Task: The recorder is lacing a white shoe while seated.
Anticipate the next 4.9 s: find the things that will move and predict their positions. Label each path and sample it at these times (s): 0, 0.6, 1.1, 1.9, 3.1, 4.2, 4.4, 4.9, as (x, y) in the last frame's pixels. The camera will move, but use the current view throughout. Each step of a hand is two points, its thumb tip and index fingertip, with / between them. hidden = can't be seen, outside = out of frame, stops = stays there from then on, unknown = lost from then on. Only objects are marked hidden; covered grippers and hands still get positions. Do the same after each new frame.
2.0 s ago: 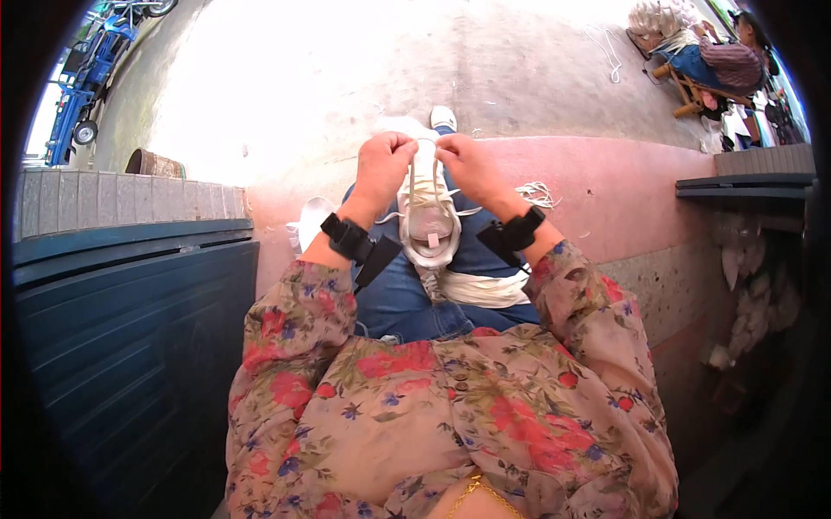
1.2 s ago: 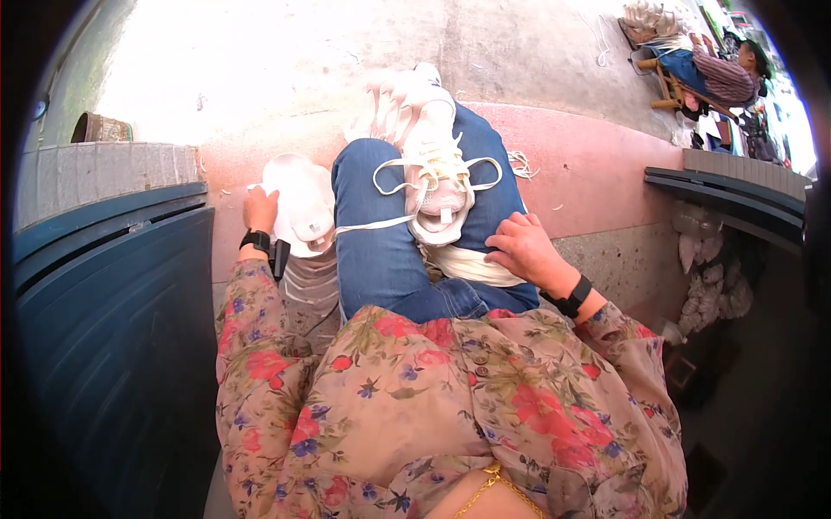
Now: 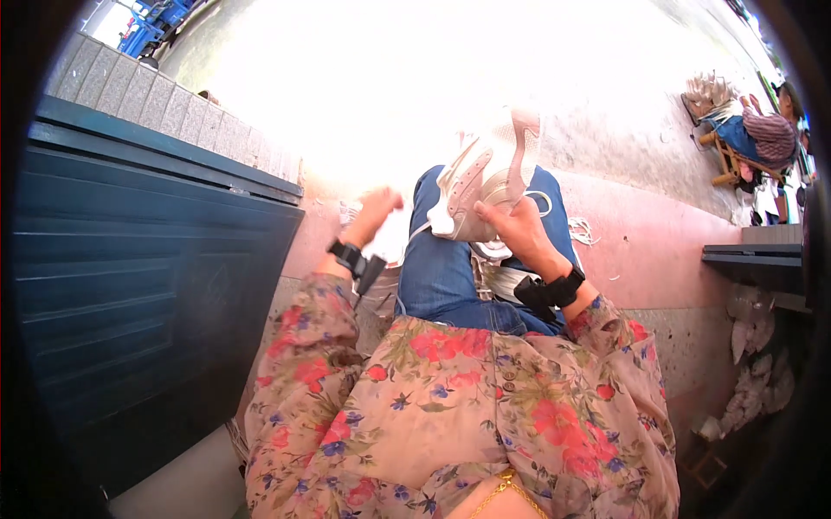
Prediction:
white and pink shoe upper: (483, 179) (514, 201) (537, 227) (538, 207) (523, 185) (518, 198) stops
white shoelace: hidden hidden (556, 260) (532, 204) (525, 199) (513, 198) (513, 186) (508, 185)
left hand: (396, 193)/(398, 206) (452, 270)/(455, 237) (480, 283)/(491, 263) (486, 233)/(489, 225) (467, 221)/(461, 213) (492, 187)/(484, 185) stops
right hand: (478, 205)/(477, 198) (527, 202)/(515, 206) (586, 229)/(582, 224) (515, 222)/(517, 213) (484, 144)/(488, 150) (521, 200)/(517, 196) (520, 188)/(516, 187) (511, 187)/(511, 188)

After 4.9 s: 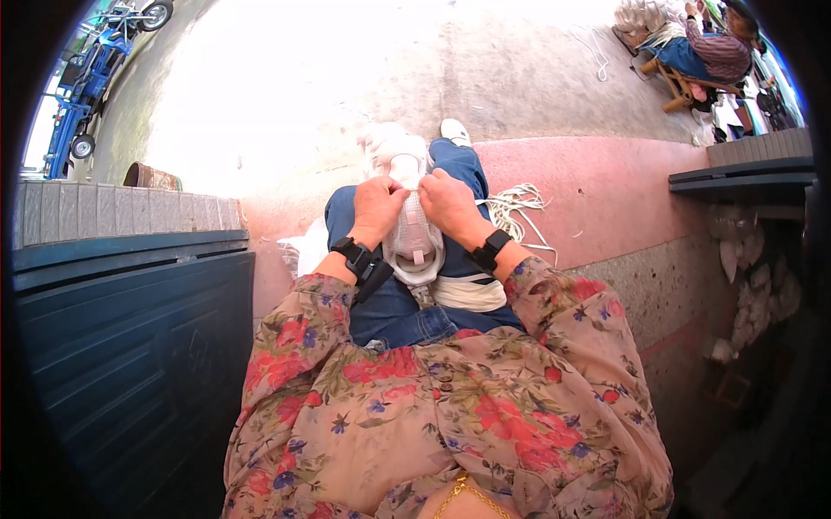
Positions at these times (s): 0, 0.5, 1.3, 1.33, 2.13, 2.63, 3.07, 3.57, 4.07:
white shoelace: (421, 189) (404, 190) (406, 193) (407, 193) (389, 198) (412, 190) (416, 191) (423, 190) (415, 191)
left hand: (407, 192)/(400, 193) (401, 198)/(392, 189) (398, 199)/(389, 199) (399, 199)/(389, 199) (144, 206)/(150, 202) (167, 201)/(163, 209) (407, 205)/(410, 209) (410, 186)/(417, 192) (407, 190)/(412, 193)
right hand: (424, 191)/(425, 191) (419, 192)/(409, 186) (417, 189)/(413, 179) (415, 189)/(412, 179) (569, 205)/(565, 202) (687, 175)/(681, 167) (453, 213)/(451, 214) (435, 188)/(438, 194) (423, 190)/(431, 191)

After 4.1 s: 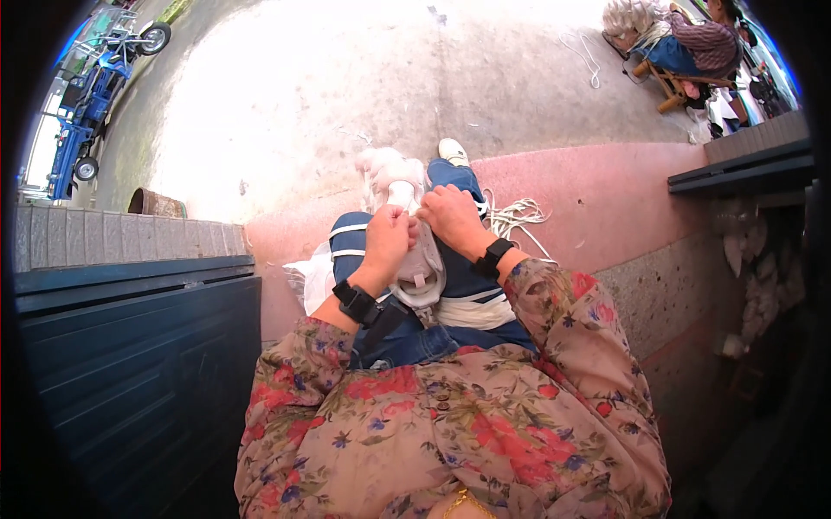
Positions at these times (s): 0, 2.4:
left hand: (405, 214)/(411, 217) (414, 194)/(414, 196)
right hand: (422, 213)/(429, 213) (485, 206)/(483, 214)

